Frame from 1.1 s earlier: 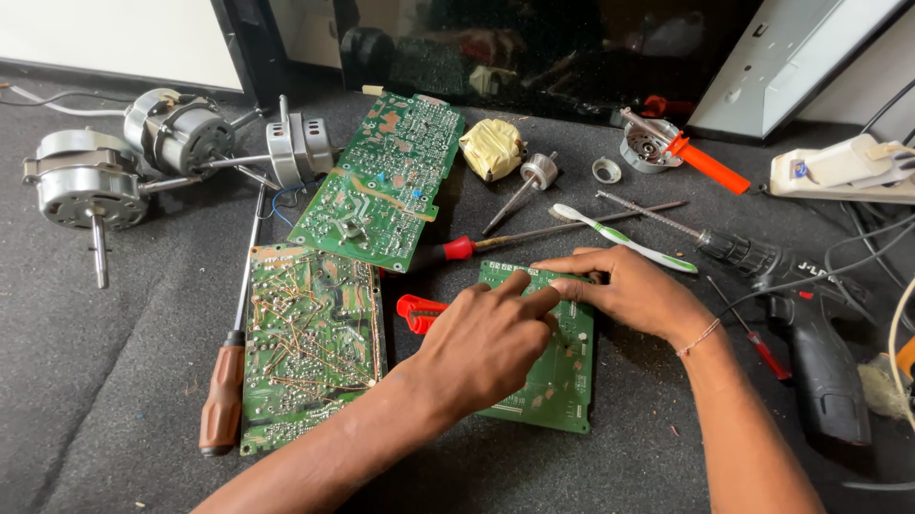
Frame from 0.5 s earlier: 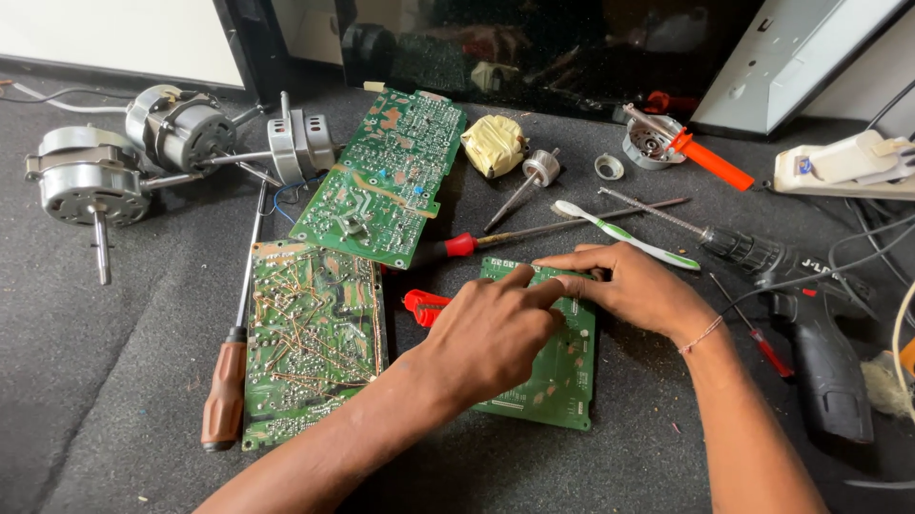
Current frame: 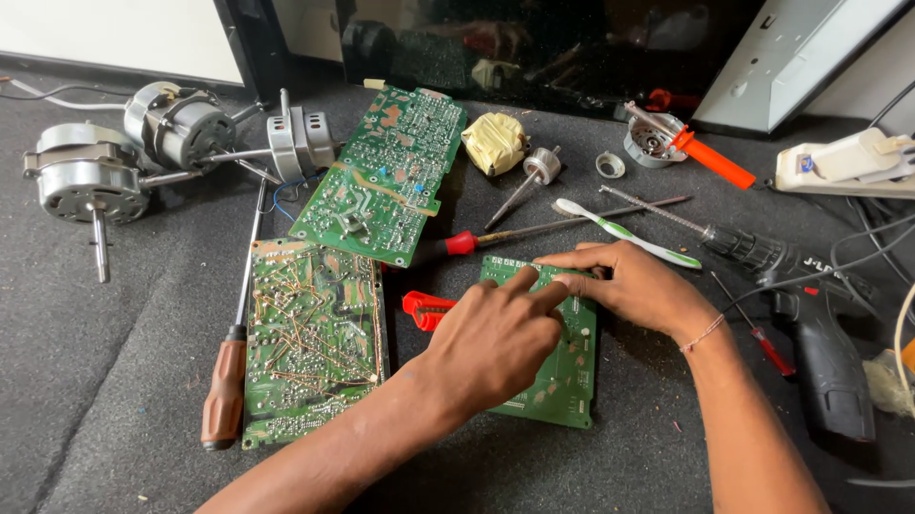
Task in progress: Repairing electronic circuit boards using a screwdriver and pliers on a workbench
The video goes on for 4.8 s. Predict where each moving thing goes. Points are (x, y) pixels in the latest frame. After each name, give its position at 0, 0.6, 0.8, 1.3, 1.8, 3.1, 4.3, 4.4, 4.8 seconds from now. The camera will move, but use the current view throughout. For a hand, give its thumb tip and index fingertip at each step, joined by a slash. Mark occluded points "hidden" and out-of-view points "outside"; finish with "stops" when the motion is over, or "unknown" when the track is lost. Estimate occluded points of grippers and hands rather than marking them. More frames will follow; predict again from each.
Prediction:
red utility knife: (436, 311) (434, 315) (434, 313) (436, 315) (435, 316) (375, 318) (363, 336) (362, 336) (492, 305)
left hand: (531, 335)/(533, 340) (528, 338)/(531, 342) (531, 336)/(531, 339) (529, 337)/(535, 338) (531, 338)/(537, 338) (486, 299)/(493, 293) (490, 308)/(497, 264) (492, 309)/(497, 262) (495, 303)/(510, 255)
right hand: (551, 280)/(533, 261) (548, 281)/(530, 262) (546, 281)/(529, 262) (547, 281)/(530, 261) (549, 281)/(531, 260) (541, 302)/(531, 260) (550, 298)/(546, 258) (551, 303)/(541, 261) (554, 289)/(544, 264)

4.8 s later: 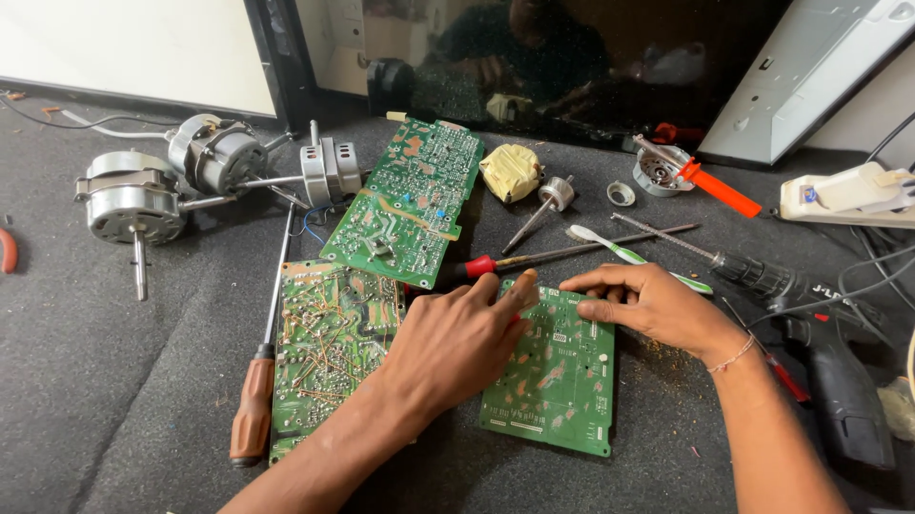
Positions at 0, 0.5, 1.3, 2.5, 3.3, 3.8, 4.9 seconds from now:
red utility knife: (515, 326) (502, 315) (567, 305) (631, 387) (618, 392) stops
left hand: (517, 323)/(531, 277) (558, 309)/(534, 265) (548, 313)/(556, 276) (543, 328)/(535, 282) (535, 320)/(526, 278) stops
right hand: (572, 311)/(560, 287) (601, 244)/(591, 229) (553, 333)/(539, 266) (627, 394)/(572, 359) (622, 409)/(553, 367) (614, 403)/(553, 361) (610, 417)/(554, 369)

